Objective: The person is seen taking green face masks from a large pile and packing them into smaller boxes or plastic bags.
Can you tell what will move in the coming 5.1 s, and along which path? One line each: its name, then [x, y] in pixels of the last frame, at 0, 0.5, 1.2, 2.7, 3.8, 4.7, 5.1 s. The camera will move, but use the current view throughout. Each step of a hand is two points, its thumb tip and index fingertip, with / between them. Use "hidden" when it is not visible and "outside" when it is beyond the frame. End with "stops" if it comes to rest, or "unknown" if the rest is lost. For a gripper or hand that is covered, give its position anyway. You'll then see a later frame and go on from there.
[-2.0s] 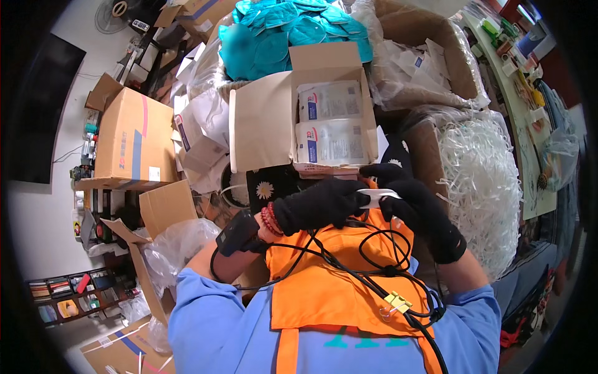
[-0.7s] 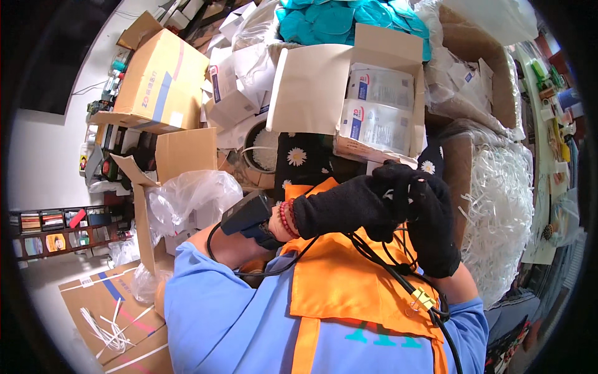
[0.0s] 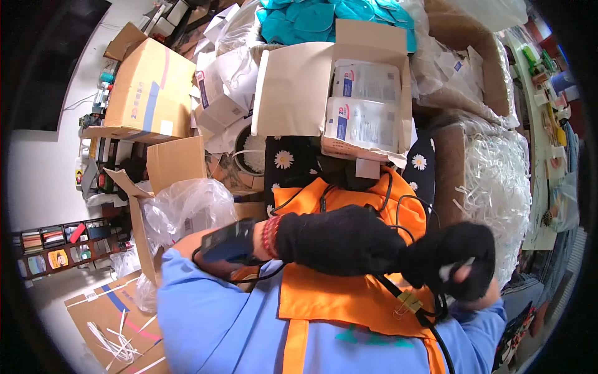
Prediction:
small white handheld device: [448, 271] [433, 218] [414, 174] hidden hidden hidden hidden
left hand: [385, 271]/[386, 265] [265, 192]/[268, 189] [378, 184]/[377, 184] [285, 169]/[288, 164] [307, 116]/[353, 128] [372, 42]/[383, 52] [354, 26]/[364, 38]
right hand: [442, 292]/[424, 275] [525, 198]/[510, 202] [451, 139]/[436, 123] [512, 162]/[511, 141] [542, 246]/[548, 243] [448, 72]/[446, 76] [410, 50]/[412, 47]

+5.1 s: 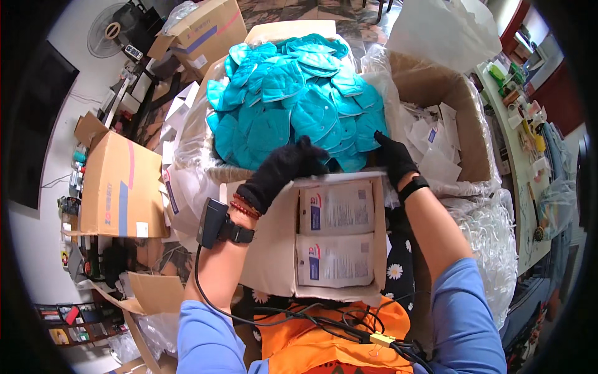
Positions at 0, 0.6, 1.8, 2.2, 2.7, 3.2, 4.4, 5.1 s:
bunch of loose teal masks: [366, 110] [364, 100] [359, 97] [357, 95] [336, 79] [331, 82] stops
left hand: [309, 147]/[323, 155] [375, 121]/[377, 90] [348, 111]/[352, 93] [356, 111]/[345, 89] [340, 89]/[333, 85] [340, 92]/[335, 87] [337, 158]/[333, 136] [342, 202]/[342, 175]
right hand: [376, 141]/[378, 134] [352, 122]/[355, 107] [364, 112]/[366, 103] [349, 121]/[349, 108] [340, 117]/[338, 107] [349, 139]/[342, 143] [402, 138]/[415, 118] [383, 187]/[380, 163]

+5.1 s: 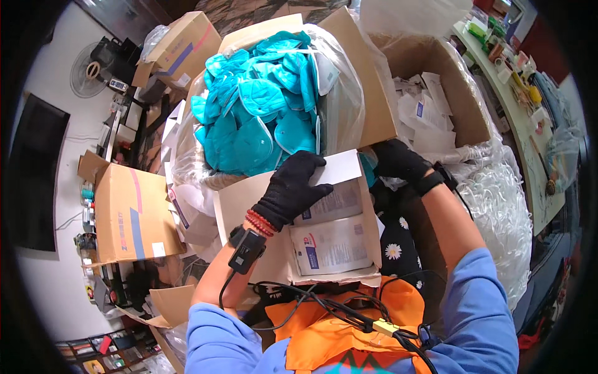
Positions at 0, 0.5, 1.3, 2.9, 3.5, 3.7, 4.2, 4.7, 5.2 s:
large clear plastic liner bag: [271, 171] [271, 171] [271, 171] [276, 173] [263, 211] [266, 191] [275, 173] [309, 165] [323, 179]
teal folded face mask: [368, 166] [329, 82] [329, 82] hidden hidden hidden hidden hidden hidden
teal folded face mask: hidden hidden [344, 106] [345, 73] stops
left hand: [328, 189]/[323, 162] [324, 191]/[318, 165] [341, 212]/[332, 174] [191, 187]/[197, 180] [176, 245]/[172, 232] [172, 235]/[175, 229] [151, 177]/[146, 175] [219, 180]/[218, 181] [234, 188]/[235, 187]
right hand: [373, 167]/[366, 144] [346, 164]/[346, 158] [370, 100]/[370, 88] [360, 141]/[348, 113] [386, 98]/[384, 103] [416, 83]/[408, 83] [417, 144]/[416, 145] [425, 114]/[432, 134] [434, 101]/[424, 93]

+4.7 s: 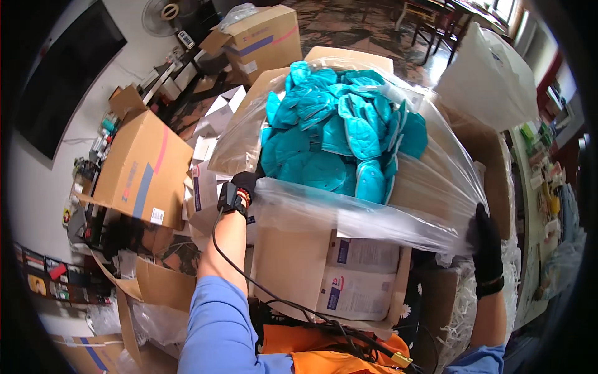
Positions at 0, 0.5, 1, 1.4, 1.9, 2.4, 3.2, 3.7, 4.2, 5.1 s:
large clear plastic liner bag: [355, 208] [364, 225] [365, 198] [371, 203] stops
bunch of plastic-wrapped teal masks: [356, 295] [356, 295] [356, 295] [356, 295] [363, 305] [370, 354] [370, 348] [362, 350] [356, 362] [352, 356]
left hand: [255, 181]/[253, 181] [272, 197]/[273, 196] [164, 181]/[168, 173] [329, 284]/[338, 270] [339, 289]/[340, 283] [337, 348]/[342, 347] [350, 334]/[352, 314] [360, 332]/[354, 316] [364, 334]/[357, 326] [314, 321]/[305, 317]
right hand: [479, 208]/[478, 225] [490, 199]/[484, 189] [513, 203]/[508, 200] [363, 326]/[364, 301] [346, 341]/[348, 335] [391, 311]/[400, 283] [384, 322]/[386, 309] [366, 328]/[371, 312] [364, 338]/[368, 330] outside

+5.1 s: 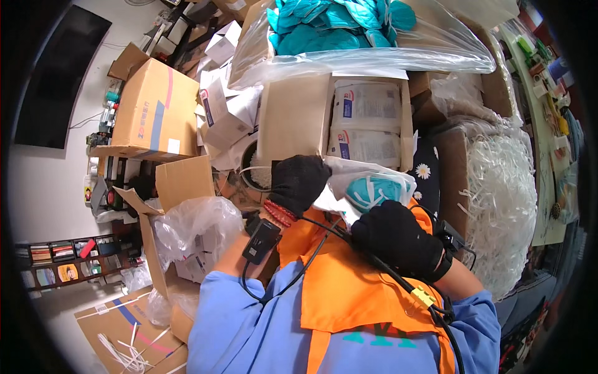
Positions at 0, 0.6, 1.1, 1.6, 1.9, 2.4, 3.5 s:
bunch of plastic-wrapped teal masks: [368, 191] [366, 194] [372, 207] [360, 217] [377, 198] [367, 207] [372, 189]
left hand: [327, 169]/[317, 169] [346, 189]/[349, 177] [360, 184]/[363, 175] [339, 162]/[337, 155] [366, 167]/[361, 158] [374, 186]/[374, 182] [349, 111]/[353, 103]
right hand: [364, 242]/[370, 237] [366, 201]/[368, 192] [378, 183]/[372, 176] [384, 217]/[384, 210] [404, 185]/[402, 177] [388, 207]/[386, 199] [395, 182]/[393, 158]

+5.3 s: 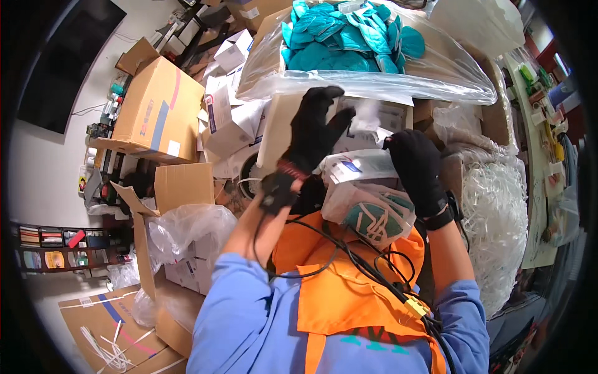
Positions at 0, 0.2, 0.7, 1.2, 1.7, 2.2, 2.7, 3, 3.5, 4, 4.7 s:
bunch of plastic-wrapped teal masks: [360, 166] [367, 166] [367, 167] [367, 174] [377, 188] [370, 171] [377, 169] [390, 138] [381, 148] [379, 147] [373, 149]
left hand: [349, 122]/[340, 101] [348, 179]/[350, 160] [365, 144]/[360, 140] [369, 154]/[373, 137] [360, 136]/[355, 135] [381, 135]/[372, 116] [383, 154]/[395, 133] [379, 123]/[373, 109] [348, 118]/[355, 103] [379, 129]/[377, 122] [363, 118]/[366, 110]
right hand: [390, 145]/[393, 144] [382, 138]/[384, 133] [370, 153]/[371, 147] [379, 167]/[378, 164] [350, 232]/[354, 224] [367, 199]/[375, 196] [395, 124]/[397, 108] [424, 120]/[454, 88] [413, 155]/[419, 139] [403, 150]/[411, 126] [412, 146]/[408, 134]

